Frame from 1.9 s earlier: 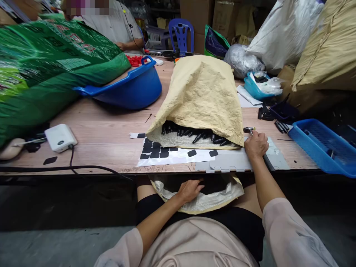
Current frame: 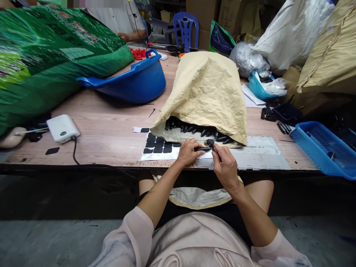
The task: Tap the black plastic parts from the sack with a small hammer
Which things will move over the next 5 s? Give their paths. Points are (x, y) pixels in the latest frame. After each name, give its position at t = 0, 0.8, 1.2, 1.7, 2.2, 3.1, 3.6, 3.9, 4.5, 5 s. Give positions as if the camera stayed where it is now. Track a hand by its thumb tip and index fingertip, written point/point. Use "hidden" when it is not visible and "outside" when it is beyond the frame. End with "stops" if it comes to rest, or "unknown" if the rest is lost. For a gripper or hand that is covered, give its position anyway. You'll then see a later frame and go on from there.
small hammer: (214, 150) (253, 137) (240, 138) (255, 134) (255, 134) (254, 135) (254, 135) (254, 134) (254, 135) (243, 136)
black plastic part: (202, 149) (201, 151) (202, 151) (202, 150) (205, 158) hidden hidden hidden hidden hidden
black plastic part: hidden hidden hidden hidden hidden hidden (184, 134) (186, 146) (204, 149) (205, 150)
left hand: (203, 151)/(204, 148) (202, 153)/(202, 149) (203, 154)/(203, 150) (203, 154)/(203, 150) (208, 162)/(207, 160) (188, 134)/(189, 134) (184, 138)/(183, 137) (184, 151)/(183, 149) (203, 152)/(203, 149) (204, 152)/(203, 149)
right hand: (214, 152)/(209, 144) (250, 137)/(250, 129) (239, 141)/(237, 133) (252, 137)/(253, 128) (253, 134)/(252, 129) (253, 133)/(252, 130) (253, 133)/(252, 130) (253, 133)/(252, 130) (253, 134)/(252, 130) (240, 138)/(238, 131)

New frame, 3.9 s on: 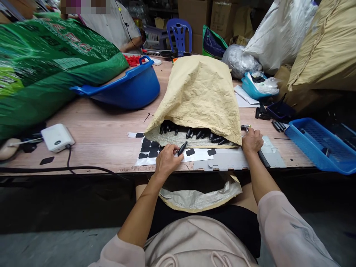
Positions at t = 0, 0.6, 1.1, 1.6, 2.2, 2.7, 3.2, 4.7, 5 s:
small hammer: (250, 133) (250, 134) (237, 136) (205, 155) (243, 135) (247, 133) stops
black plastic part: (182, 149) (200, 151) (201, 151) (197, 151) (201, 152) (200, 150) (181, 135) hidden hidden
left hand: (180, 154)/(179, 151) (199, 154)/(199, 151) (200, 154)/(199, 151) (199, 154)/(199, 152) (199, 155)/(198, 152) (200, 153)/(198, 152) (180, 133)/(187, 136) (191, 140)/(188, 147) (188, 132)/(185, 134)
right hand: (248, 132)/(248, 129) (248, 133)/(248, 129) (234, 139)/(232, 131) (209, 155)/(203, 148) (241, 137)/(241, 128) (243, 130)/(242, 127) stops

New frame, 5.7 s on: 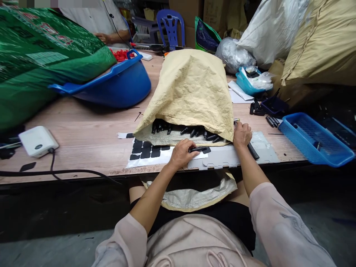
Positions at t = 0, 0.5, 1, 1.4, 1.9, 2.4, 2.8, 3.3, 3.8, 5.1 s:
small hammer: (240, 128) (249, 124) (204, 153) (207, 152) (246, 127) (241, 130) (241, 129) (241, 129) (240, 129) (210, 146)
black plastic part: (197, 149) (199, 150) (194, 149) (195, 150) (199, 150) (196, 149) (197, 182) hidden hidden hidden
black plastic part: hidden hidden hidden hidden hidden hidden hidden hidden (183, 130) (197, 149)
left hand: (198, 152)/(195, 150) (197, 152)/(196, 149) (198, 152)/(198, 150) (197, 152)/(198, 150) (197, 153)/(197, 150) (198, 151)/(198, 151) (196, 183)/(194, 186) (202, 171)/(203, 170) (186, 131)/(185, 130) (197, 152)/(194, 149)
right hand: (237, 127)/(236, 123) (243, 127)/(243, 120) (206, 155)/(200, 147) (210, 154)/(205, 146) (245, 128)/(244, 122) (238, 127)/(237, 124) (239, 128)/(237, 124) (239, 127)/(237, 124) (238, 128)/(236, 124) (211, 147)/(207, 140)

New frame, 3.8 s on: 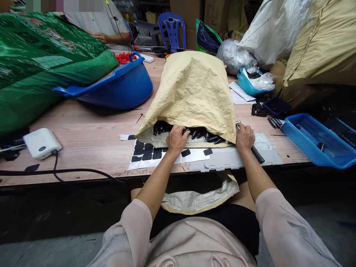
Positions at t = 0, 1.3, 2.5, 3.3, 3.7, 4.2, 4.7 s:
small hammer: (242, 131) (212, 147) (245, 130) stops
black plastic part: (185, 131) (198, 151) (199, 150) (199, 184) hidden hidden hidden
black plastic part: hidden hidden hidden hidden hidden (195, 133) (198, 152)
left hand: (187, 132)/(186, 131) (198, 153)/(196, 151) (198, 153)/(196, 150) (200, 186)/(201, 184) (217, 129)/(217, 121) (195, 136)/(193, 136) (194, 155)/(194, 153)
right hand: (240, 129)/(238, 125) (212, 149)/(208, 141) (243, 129)/(241, 125) stops

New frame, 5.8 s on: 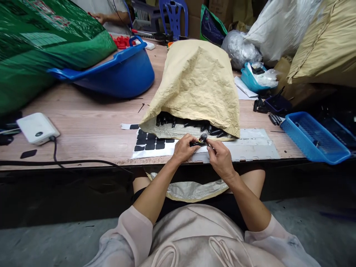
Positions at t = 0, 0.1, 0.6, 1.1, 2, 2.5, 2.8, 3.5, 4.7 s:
small hammer: (208, 144) (212, 142) (254, 122) (246, 128) (245, 127) (245, 127) (246, 127) (210, 141) (248, 127)
black plastic part: hidden hidden hidden hidden hidden (187, 127) (200, 143) (199, 143) (200, 140)
left hand: (198, 146)/(198, 143) (198, 146)/(199, 142) (198, 146)/(198, 143) (201, 149)/(201, 147) (193, 128)/(194, 126) (188, 131)/(185, 130) (199, 145)/(196, 144) (200, 145)/(200, 143) (198, 140)/(199, 143)
right hand: (210, 146)/(204, 139) (212, 146)/(206, 138) (253, 126)/(253, 116) (245, 126)/(243, 122) (244, 125)/(243, 122) (245, 125)/(243, 122) (244, 126)/(243, 122) (211, 144)/(206, 137) (247, 127)/(244, 121)

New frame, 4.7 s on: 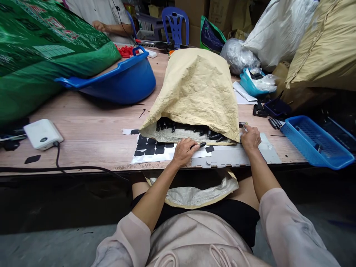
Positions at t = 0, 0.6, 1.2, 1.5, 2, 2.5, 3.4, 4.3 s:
small hammer: (247, 131) (246, 131) (245, 130) (245, 131) (245, 131) (256, 125) (213, 148) (243, 129)
black plastic part: (200, 145) (208, 178) hidden hidden hidden hidden hidden hidden
black plastic part: hidden hidden hidden (207, 133) (201, 149) (200, 147) (199, 148) (209, 169)
left hand: (198, 145)/(198, 148) (203, 176)/(204, 175) (213, 171)/(212, 171) (210, 134)/(206, 136) (198, 153)/(196, 150) (199, 150)/(198, 148) (199, 150)/(199, 148) (204, 170)/(206, 167)
right hand: (246, 131)/(244, 126) (244, 130)/(242, 126) (244, 129)/(242, 126) (243, 130)/(242, 126) (243, 129)/(242, 126) (249, 128)/(250, 121) (216, 149)/(210, 141) (239, 127)/(238, 124)

